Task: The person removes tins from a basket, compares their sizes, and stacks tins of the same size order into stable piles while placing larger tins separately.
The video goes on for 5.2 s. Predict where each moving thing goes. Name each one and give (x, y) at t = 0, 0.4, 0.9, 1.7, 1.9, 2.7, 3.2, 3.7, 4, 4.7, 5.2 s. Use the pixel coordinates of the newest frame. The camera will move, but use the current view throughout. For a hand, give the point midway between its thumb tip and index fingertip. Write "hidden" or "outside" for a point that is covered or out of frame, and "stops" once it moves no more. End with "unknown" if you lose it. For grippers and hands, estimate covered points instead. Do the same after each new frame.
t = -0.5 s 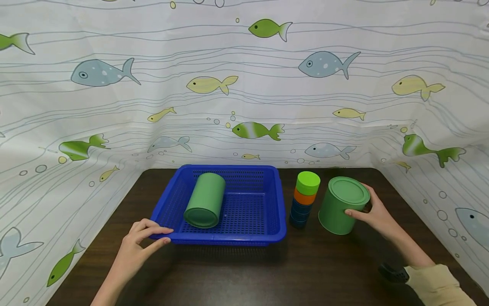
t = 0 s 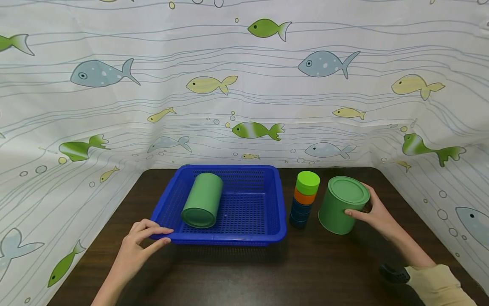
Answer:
right hand: (352, 197) (356, 191) (358, 175) (315, 150) (300, 149) (234, 168) (214, 184) (198, 202) (194, 210) (190, 217) (191, 219)

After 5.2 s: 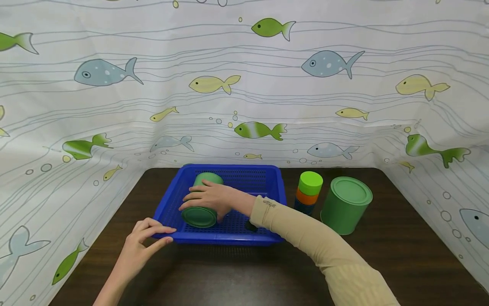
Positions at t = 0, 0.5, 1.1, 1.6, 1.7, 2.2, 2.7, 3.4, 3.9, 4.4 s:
green cylindrical tin: (203, 200) (205, 200) (202, 201) (204, 183) (206, 178) (215, 170) (227, 164) (264, 137) (313, 127) (360, 133)
right hand: (193, 218) (192, 219) (189, 209) (199, 182) (201, 178) (211, 164) (223, 155) (263, 123) (317, 115) (368, 124)

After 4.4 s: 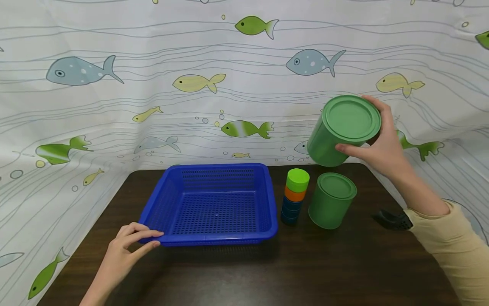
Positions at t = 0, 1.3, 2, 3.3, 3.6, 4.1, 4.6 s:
green cylindrical tin: (343, 130) (379, 172) (373, 193) (371, 200) (371, 201) (370, 200) hidden
right hand: (350, 121) (389, 164) (381, 182) (378, 188) stops

